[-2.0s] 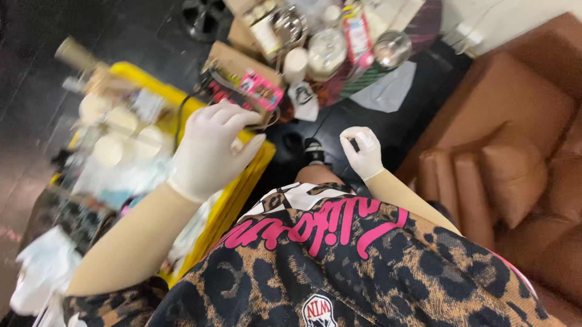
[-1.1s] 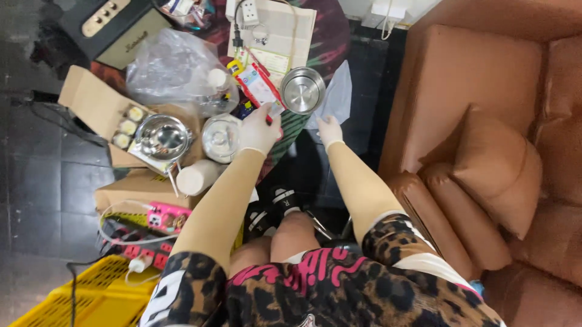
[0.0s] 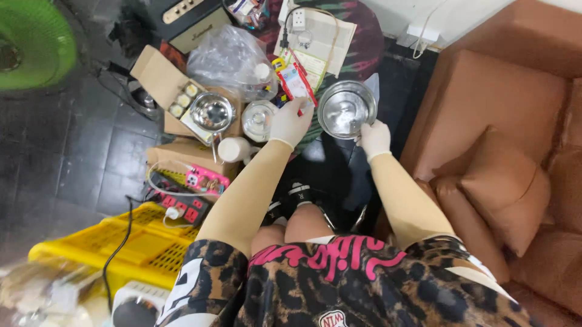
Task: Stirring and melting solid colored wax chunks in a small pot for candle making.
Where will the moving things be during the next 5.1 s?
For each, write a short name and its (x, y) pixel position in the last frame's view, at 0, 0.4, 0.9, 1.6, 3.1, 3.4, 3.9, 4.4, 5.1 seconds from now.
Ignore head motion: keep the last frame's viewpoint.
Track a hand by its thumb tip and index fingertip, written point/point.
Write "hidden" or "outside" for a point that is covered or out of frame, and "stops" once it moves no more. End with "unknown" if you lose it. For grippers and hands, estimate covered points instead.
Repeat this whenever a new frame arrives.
large stainless steel pot: (346, 110) (329, 117) (296, 158) (219, 135) (279, 108) stops
small wooden-handled pot of wax chunks: (113, 303) (113, 303) (113, 303) (113, 303) (105, 207) (122, 193) (125, 191) (113, 203) (102, 194)
left hand: (312, 107)/(306, 102) (304, 101)/(297, 86) (233, 138)/(260, 123) (133, 143)/(170, 122) (152, 234)/(141, 236) (170, 216)/(157, 221) (161, 215)/(152, 222) (151, 225)/(140, 231) (146, 213)/(135, 217)
right hand: (363, 124)/(357, 128) (362, 120)/(361, 131) (344, 149)/(344, 160) (244, 132)/(248, 140) (265, 145)/(267, 124) (272, 151)/(277, 130) (270, 157)/(279, 126) (190, 253)/(183, 250) (236, 223)/(229, 221)

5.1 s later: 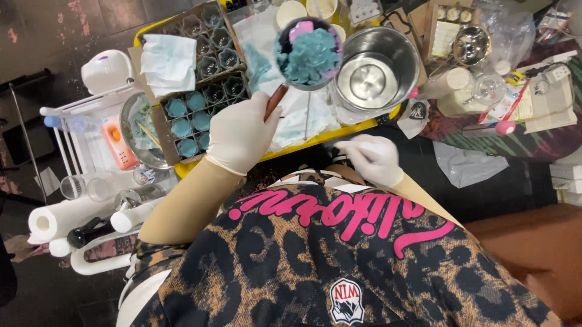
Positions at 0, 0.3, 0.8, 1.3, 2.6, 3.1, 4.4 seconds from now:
small wooden-handled pot of wax chunks: (309, 55) (376, 42) (384, 48) (392, 52) (392, 59) (393, 61) (386, 60)
left hand: (279, 109)/(264, 112) (328, 96)/(312, 97) (336, 94)/(322, 91) (340, 94)/(328, 92) (335, 91)/(324, 87) (336, 94)/(327, 81) (323, 85)/(316, 75)
right hand: (343, 152)/(337, 148) (422, 120)/(411, 120) (441, 65)/(457, 39) (432, 59)/(433, 38) (431, 58)/(426, 42) (431, 56)/(427, 40) (423, 60)/(417, 43)

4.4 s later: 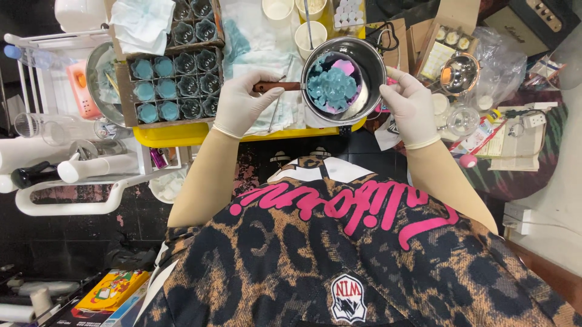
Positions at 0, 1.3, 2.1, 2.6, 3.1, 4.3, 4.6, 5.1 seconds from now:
small wooden-handled pot of wax chunks: (333, 84) (331, 55) (331, 55) (331, 55) (331, 55) (331, 55) (341, 76) (343, 79)
thin metal stirring rod: hidden hidden (284, 85) (284, 85) (311, 119) (380, 78) (389, 78) (375, 86)
left hand: (281, 91)/(277, 78) (250, 56)/(244, 44) (237, 82)/(239, 70) (229, 93)/(234, 83) (229, 93)/(233, 86) (291, 87)/(285, 58) (288, 85)/(286, 71) (286, 88)/(287, 77)
right hand: (383, 88)/(382, 70) (393, 70)/(401, 53) (293, 130)/(288, 120) (284, 118)/(281, 115) (329, 135)/(334, 136) (409, 74)/(415, 74) (418, 76)/(421, 76) (396, 81)/(400, 81)

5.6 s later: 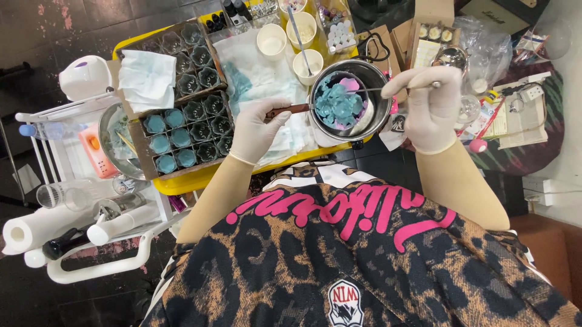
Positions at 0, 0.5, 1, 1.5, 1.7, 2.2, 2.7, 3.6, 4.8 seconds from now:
thin metal stirring rod: (385, 89) (382, 83) (379, 98) (385, 79) (373, 77) (374, 79) (378, 96) (373, 109) (387, 105)
right hand: (416, 80)/(421, 84) (406, 76)/(409, 78) (401, 89)/(407, 91) (418, 69)/(423, 67) (389, 64)/(392, 64) (393, 70)/(394, 68) (392, 97)/(395, 98) (388, 99)/(387, 97) (419, 104)/(420, 102)

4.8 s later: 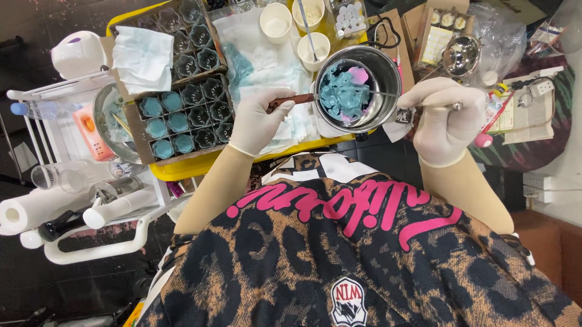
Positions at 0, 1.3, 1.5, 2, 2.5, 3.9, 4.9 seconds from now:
small wooden-handled pot of wax chunks: (346, 91) (346, 89) (347, 88) (349, 89) (354, 87) (359, 77) (344, 77)
thin metal stirring rod: (400, 96) (378, 107) (367, 106) (373, 85) (387, 90) (409, 63) (379, 61)
left hand: (292, 106)/(293, 94) (292, 105)/(294, 94) (293, 105)/(295, 94) (296, 105)/(296, 95) (298, 103)/(298, 94) (306, 96)/(304, 86) (303, 93)/(299, 91)
right hand: (435, 96)/(437, 94) (395, 94)/(394, 97) (376, 98)/(373, 100) (388, 85)/(385, 87) (404, 85)/(405, 87) (430, 54)/(432, 57) (396, 53)/(393, 55)

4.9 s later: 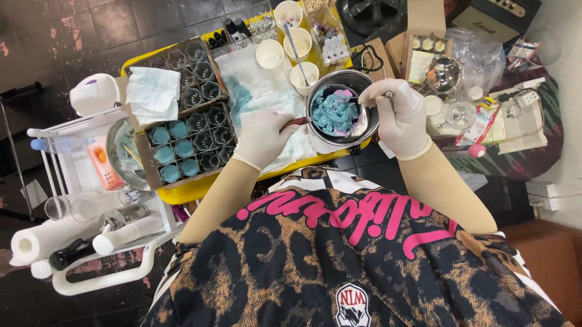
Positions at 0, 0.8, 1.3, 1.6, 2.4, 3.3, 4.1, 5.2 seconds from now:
thin metal stirring rod: (363, 98) (377, 97) (366, 126) (351, 135) (380, 123) (370, 116) (377, 114) (348, 81)
right hand: (377, 92)/(374, 93) (398, 89)/(396, 89) (364, 123)/(373, 119) (358, 156)/(348, 153) (394, 137)/(392, 140) (389, 113)/(386, 115) (418, 105)/(410, 108) (350, 61)/(345, 59)

